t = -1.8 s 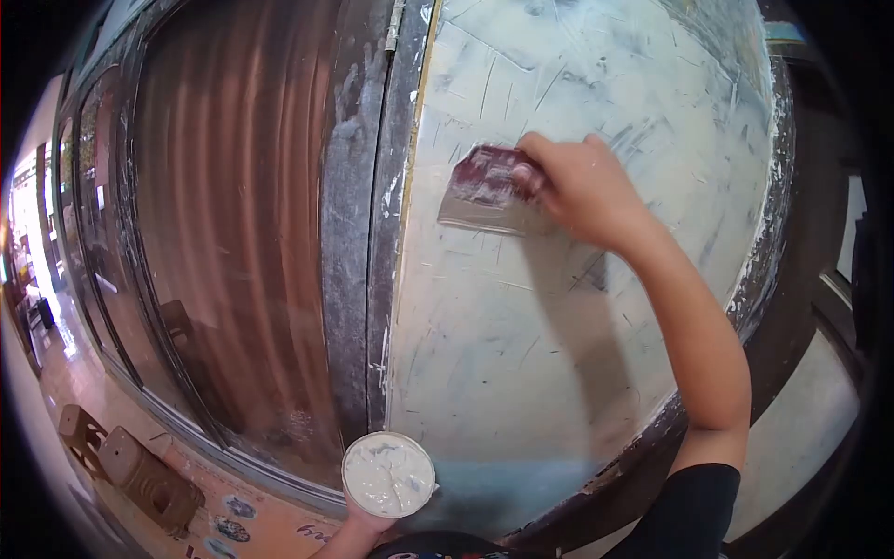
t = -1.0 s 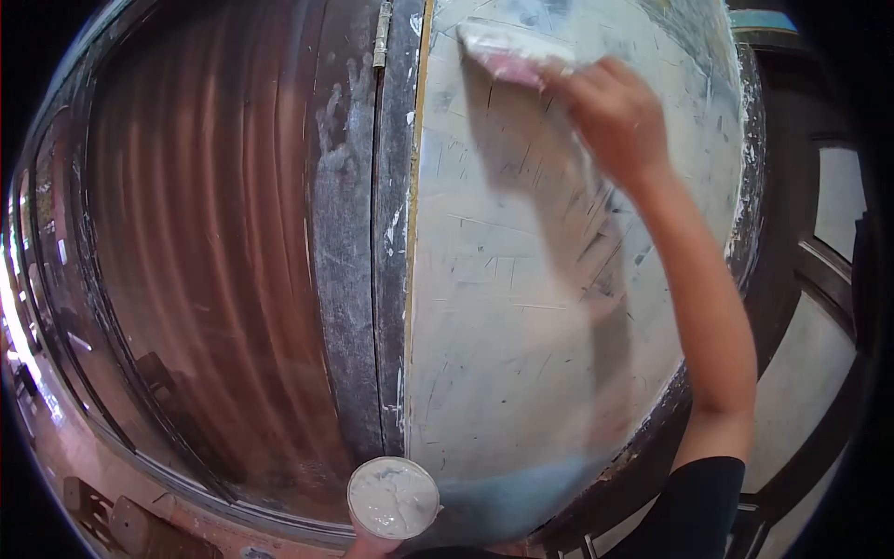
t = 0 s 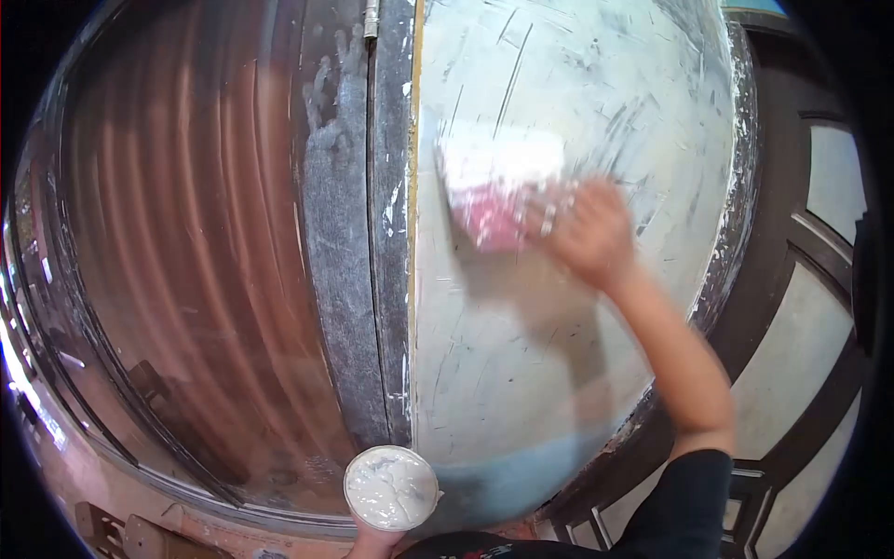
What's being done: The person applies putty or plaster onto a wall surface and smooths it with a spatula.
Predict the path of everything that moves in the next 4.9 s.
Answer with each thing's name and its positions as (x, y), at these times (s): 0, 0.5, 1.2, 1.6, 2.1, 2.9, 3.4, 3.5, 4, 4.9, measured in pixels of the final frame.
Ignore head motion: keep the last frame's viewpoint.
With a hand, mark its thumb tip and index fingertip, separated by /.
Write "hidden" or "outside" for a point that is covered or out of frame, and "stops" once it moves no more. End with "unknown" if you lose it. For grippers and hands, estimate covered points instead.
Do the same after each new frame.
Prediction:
round tub of white putty: (391, 488) (417, 493) (443, 504) (466, 493) (469, 494) (473, 495) (452, 495) (447, 496) (444, 493) (428, 498)
dark red putty scraper: (500, 187) (551, 202) (547, 404) (547, 402) (562, 411) (544, 422) (538, 234) (596, 115) (643, 61) (492, 311)
left hand: (355, 477)/(390, 459) (379, 485)/(412, 461) (405, 500)/(434, 473) (425, 489)/(462, 455) unknown
right hand: (529, 229)/(517, 209) (574, 248)/(567, 229) (566, 409)/(562, 393) (565, 416)/(562, 396) (580, 426)/(577, 414) (567, 423)/(568, 412) (582, 228)/(578, 215) (628, 117)/(626, 90) (661, 46)/(662, 49) (508, 283)/(528, 282)

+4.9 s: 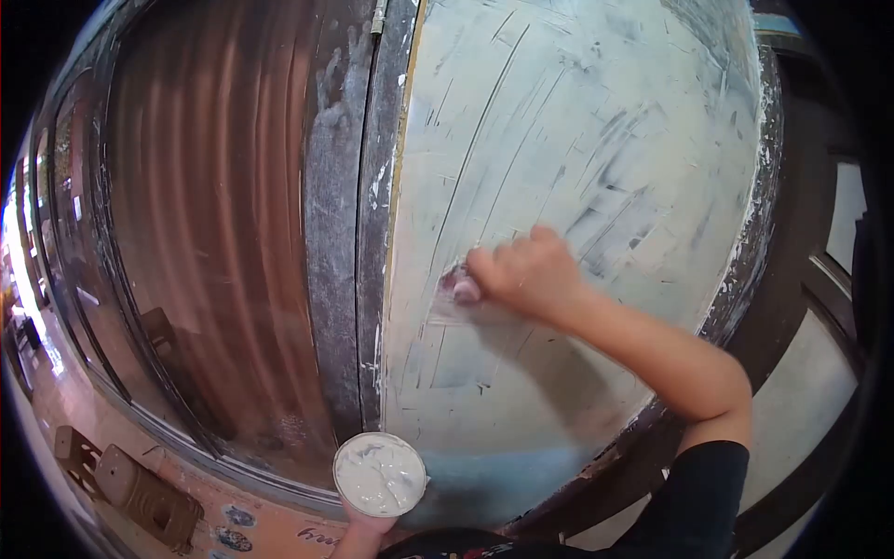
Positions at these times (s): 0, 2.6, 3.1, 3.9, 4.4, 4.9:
round tub of white putty: (380, 475) hidden hidden (411, 496) (393, 516) (339, 528)
dark red putty scraper: (461, 295) (583, 33) (687, 9) (549, 13) (524, 73) (480, 184)
right hand: (483, 271)/(500, 273) (588, 13)/(615, 11) outside (560, 16)/(565, 15) (532, 121)/(528, 115) (483, 227)/(478, 226)

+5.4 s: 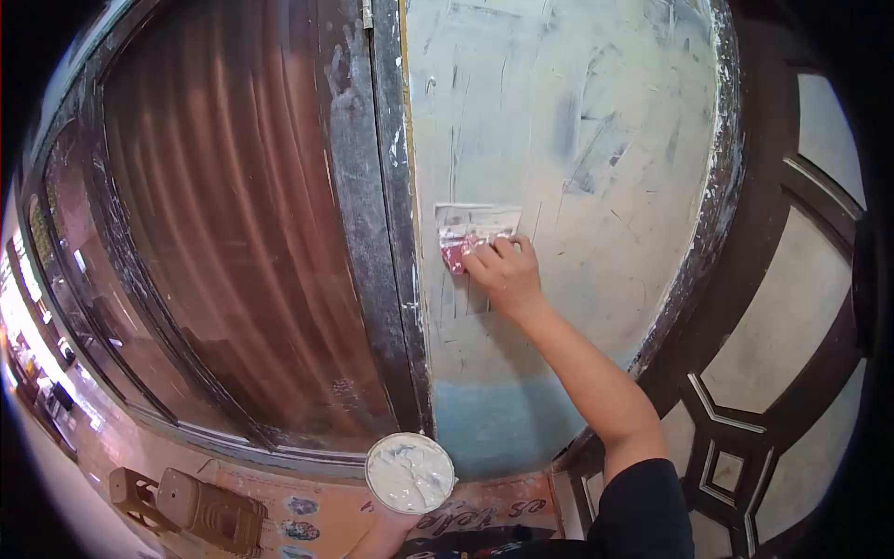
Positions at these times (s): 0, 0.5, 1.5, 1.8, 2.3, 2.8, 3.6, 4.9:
round tub of white putty: (406, 478) (405, 488) (408, 494) (412, 472) (421, 451) (411, 457) (420, 487) (401, 477)
dark red putty scraper: (474, 233) (476, 324) (472, 413) (478, 391) (469, 407) (499, 387) (490, 398) (440, 140)
right hand: (480, 264)/(474, 259) (473, 345)/(476, 342) (481, 417)/(482, 409) (490, 401)/(496, 388) (482, 418)/(493, 407) (508, 395)/(509, 376) (505, 397)/(503, 387) (446, 182)/(438, 166)

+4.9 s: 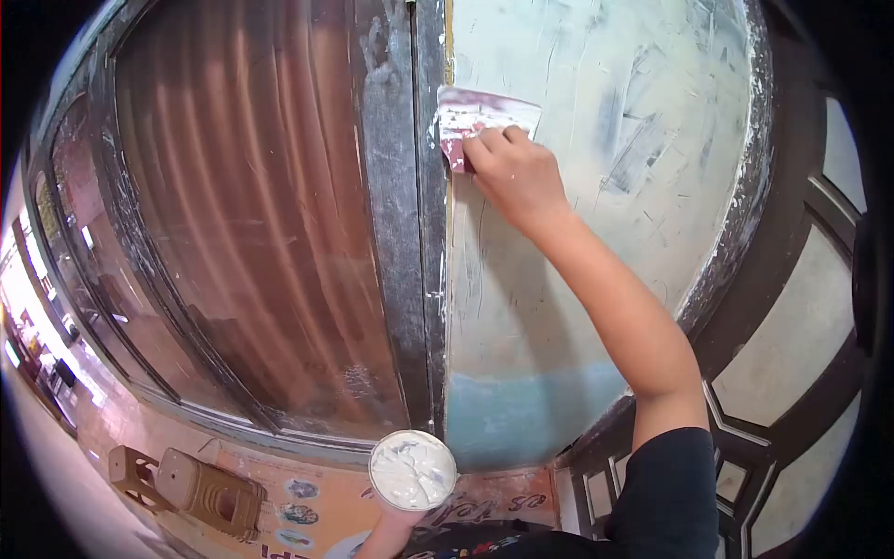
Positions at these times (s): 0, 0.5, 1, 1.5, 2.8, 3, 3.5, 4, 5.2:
round tub of white putty: (413, 471) (412, 480) (402, 493) (412, 489) (453, 461) (468, 455) (484, 463) (470, 481) (500, 438)
dark red putty scraper: (482, 124) (476, 246) (465, 362) (485, 404) outside (583, 4) (583, 190) (537, 350) (550, 367)
left hand: (379, 460)/(410, 443) (377, 470)/(409, 452) (370, 482)/(397, 467) (382, 476)/(409, 460) (420, 452)/(450, 434) (433, 445)/(464, 429) (453, 447)/(488, 435) (443, 466)/(475, 455) (465, 426)/(498, 406)
right hand: (485, 168)/(479, 151) (473, 281)/(469, 265) (460, 385)/(459, 372) (496, 413)/(491, 401) outside (596, 37)/(587, 22) (586, 226)/(579, 213) (534, 368)/(532, 357) (563, 373)/(562, 359)

